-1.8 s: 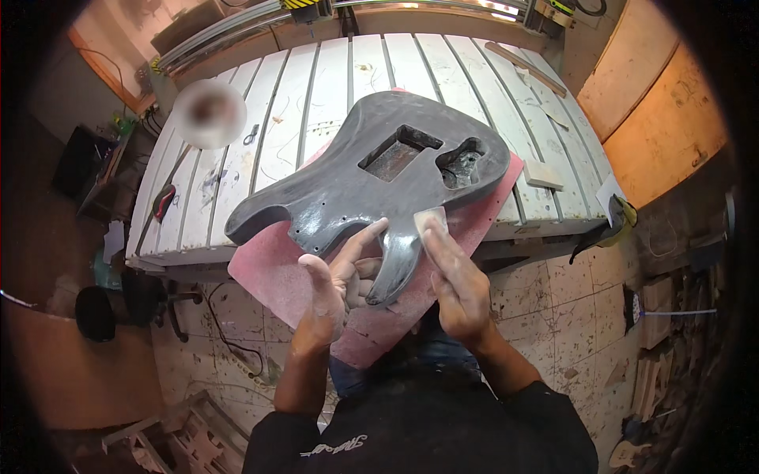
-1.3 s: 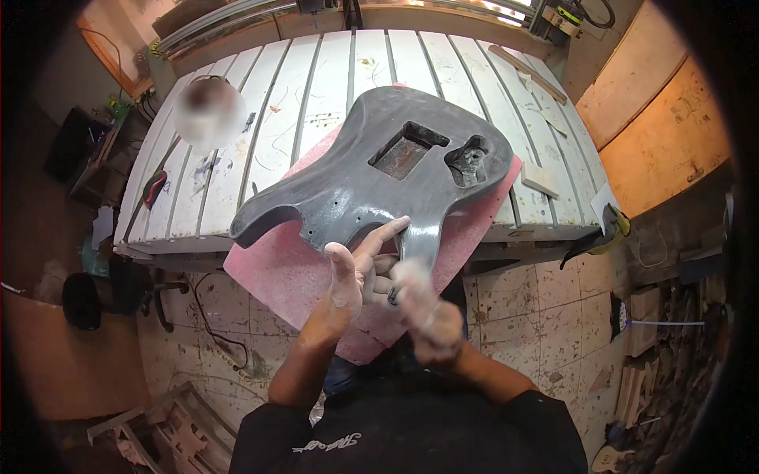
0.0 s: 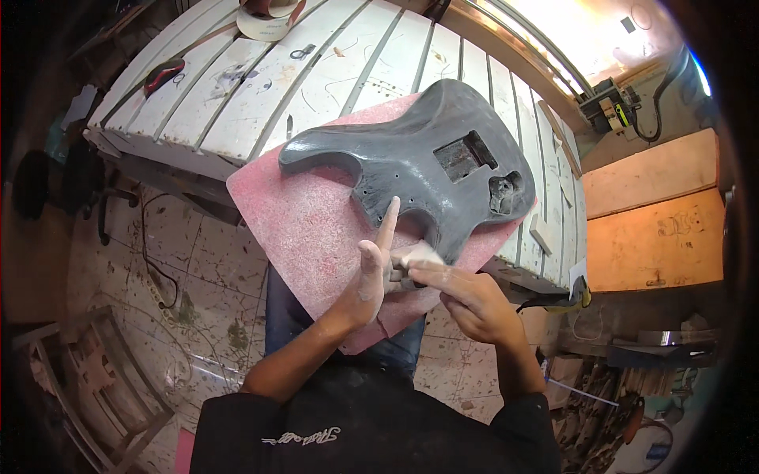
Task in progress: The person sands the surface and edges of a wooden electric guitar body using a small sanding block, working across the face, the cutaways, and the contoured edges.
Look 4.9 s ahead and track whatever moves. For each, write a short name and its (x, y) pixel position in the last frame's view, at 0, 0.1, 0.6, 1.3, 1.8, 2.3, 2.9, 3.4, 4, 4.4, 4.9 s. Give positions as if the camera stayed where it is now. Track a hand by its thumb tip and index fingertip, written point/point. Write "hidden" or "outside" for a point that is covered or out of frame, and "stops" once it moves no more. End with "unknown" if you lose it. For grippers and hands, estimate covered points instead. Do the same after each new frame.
gray electric guitar body: (434, 172) (426, 171) (431, 173) (423, 171) (418, 171) (419, 172) (420, 172) (422, 173) (426, 171) (452, 178) (455, 185)
pink foam mat: (356, 213) (356, 213) (356, 213) (356, 213) (356, 213) (356, 213) (356, 213) (356, 213) (356, 213) (382, 240) (426, 240)
small white sanding block: (420, 258) (413, 250) (423, 242) (413, 254) (415, 288) (447, 227) (403, 294) (426, 258) (401, 328) (502, 281) (470, 241)
left hand: (345, 239)/(388, 204) (343, 244)/(385, 203) (349, 249)/(390, 202) (352, 247)/(396, 205) (338, 247)/(393, 207) (342, 246)/(393, 206) (350, 248)/(393, 202) (339, 242)/(389, 204) (395, 249)/(402, 212) (458, 299)/(461, 272) (363, 222)/(358, 176)
right hand: (459, 289)/(424, 261) (461, 284)/(425, 258) (456, 273)/(419, 249) (464, 279)/(418, 254) (472, 311)/(427, 278) (469, 285)/(438, 251) (443, 312)/(412, 288) (441, 321)/(417, 286) (445, 349)/(421, 324) (504, 305)/(506, 268) (442, 270)/(466, 243)

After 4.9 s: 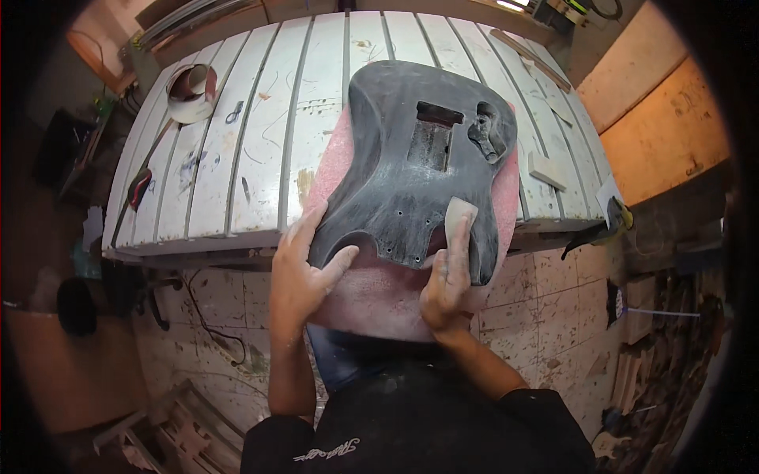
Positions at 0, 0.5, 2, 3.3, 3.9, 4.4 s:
gray electric guitar body: (420, 168) (422, 170) (409, 160) (352, 137) (352, 137) (369, 140)
pink foam mat: (403, 237) (403, 237) (395, 230) (329, 173) (329, 173) (333, 178)
small white sanding block: (460, 218) (403, 236) (493, 174) (534, 220) (471, 297) (463, 264)
left hand: (339, 245)/(317, 205) (338, 254)/(322, 211) (295, 213)/(276, 190) (500, 295)/(489, 231) (445, 291)/(446, 272) (323, 220)/(289, 192)
right hand: (442, 258)/(457, 221) (424, 279)/(407, 239) (512, 204)/(498, 175) (538, 242)/(525, 212) (489, 307)/(465, 287) (458, 279)/(442, 246)

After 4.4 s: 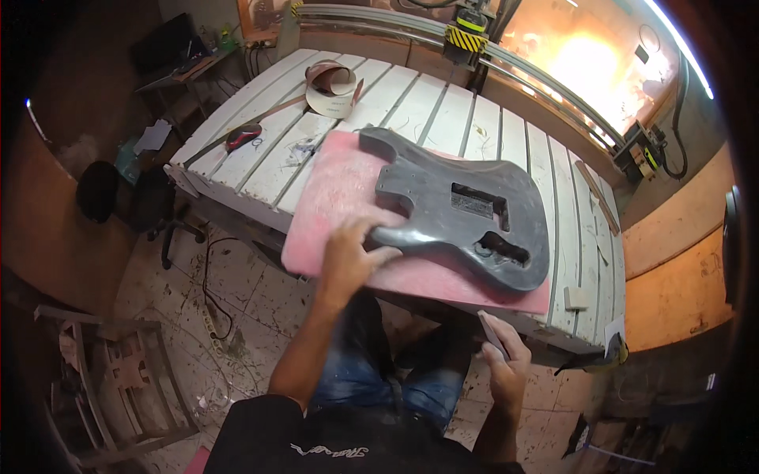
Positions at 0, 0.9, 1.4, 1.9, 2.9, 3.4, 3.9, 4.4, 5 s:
gray electric guitar body: (460, 213) (461, 220) (464, 221) (458, 221) (482, 216) (481, 217) (484, 217) stops
pink foam mat: (406, 228) (427, 247) stops
small white sanding block: (493, 337) (388, 260) (397, 271) (389, 267) (491, 272) (496, 285) (476, 293) (478, 288) (470, 295)
left hand: (399, 258)/(381, 222) (406, 276)/(400, 261) (403, 278)/(400, 261) (398, 273)/(394, 257) (469, 304)/(471, 260) stops
right hand: (485, 347)/(484, 317) (409, 299)/(389, 265) (415, 301)/(393, 268) (413, 302)/(392, 268) (480, 309)/(476, 274) (491, 301)/(496, 265) (491, 313)/(477, 286) (495, 311)/(476, 285) (490, 314)/(469, 290)

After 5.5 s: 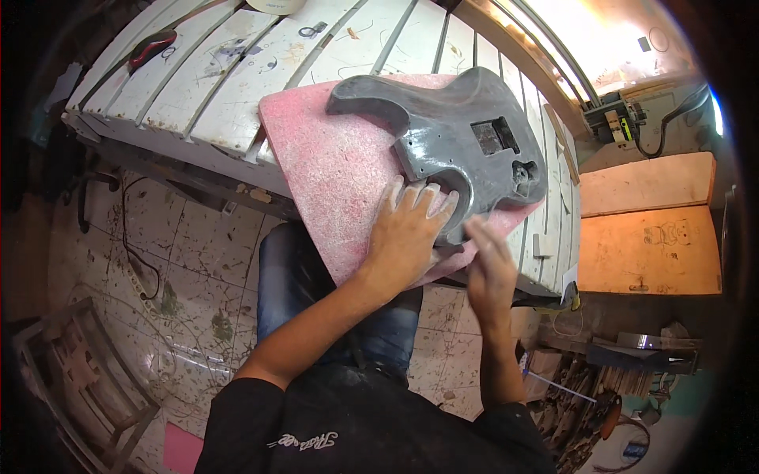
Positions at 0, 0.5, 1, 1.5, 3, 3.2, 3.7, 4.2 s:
small white sanding block: (473, 225) (477, 225) (459, 241) (496, 205) (507, 195) (518, 195) (500, 197) (496, 194)
left hand: (451, 247)/(454, 196) (446, 247)/(452, 197) (442, 248)/(450, 197) (451, 249)/(449, 194) (447, 249)/(443, 197) stops
right hand: (476, 259)/(461, 231) (482, 257)/(471, 227) (477, 263)/(462, 236) (495, 237)/(486, 207) (503, 216)/(503, 190) (506, 217)/(508, 190) (496, 223)/(500, 193) (492, 224)/(499, 190)

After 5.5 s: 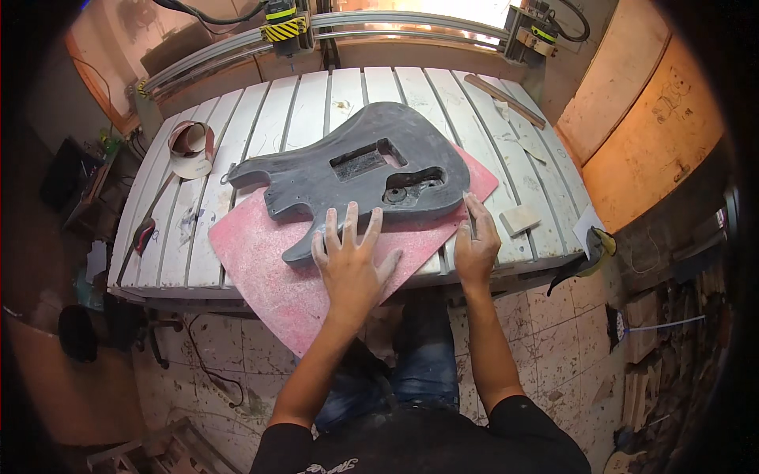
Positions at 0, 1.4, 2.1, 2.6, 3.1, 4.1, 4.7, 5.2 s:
gray electric guitar body: (353, 175) (372, 218) (371, 220) (373, 219) (371, 220) hidden hidden (369, 220)
small white sanding block: (470, 211) (458, 241) (449, 240) (468, 216) (466, 217) (450, 221) (450, 223) (446, 227)
left hand: (395, 252)/(375, 213) (398, 283)/(376, 236) (411, 269)/(383, 219) stops
right hand: (467, 225)/(467, 197) (457, 231)/(454, 227) (438, 229)/(445, 230) (451, 212)/(458, 215) (450, 215)/(458, 217) (441, 221)/(450, 221) stops

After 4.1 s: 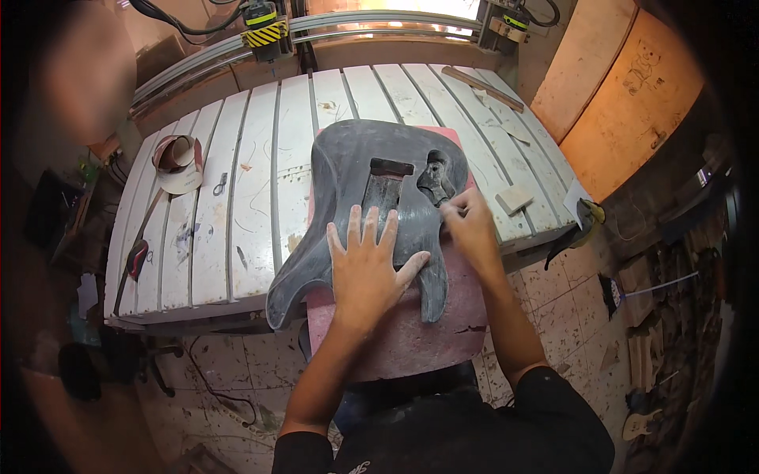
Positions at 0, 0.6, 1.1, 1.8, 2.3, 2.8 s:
small white sanding block: (452, 207) (452, 209) (449, 213) (470, 197) (472, 199) (481, 197)
right hand: (444, 207)/(452, 207) (448, 204)/(453, 204) (445, 208)/(450, 207) (462, 192)/(468, 193) (466, 193)/(472, 194) (475, 193)/(477, 192)

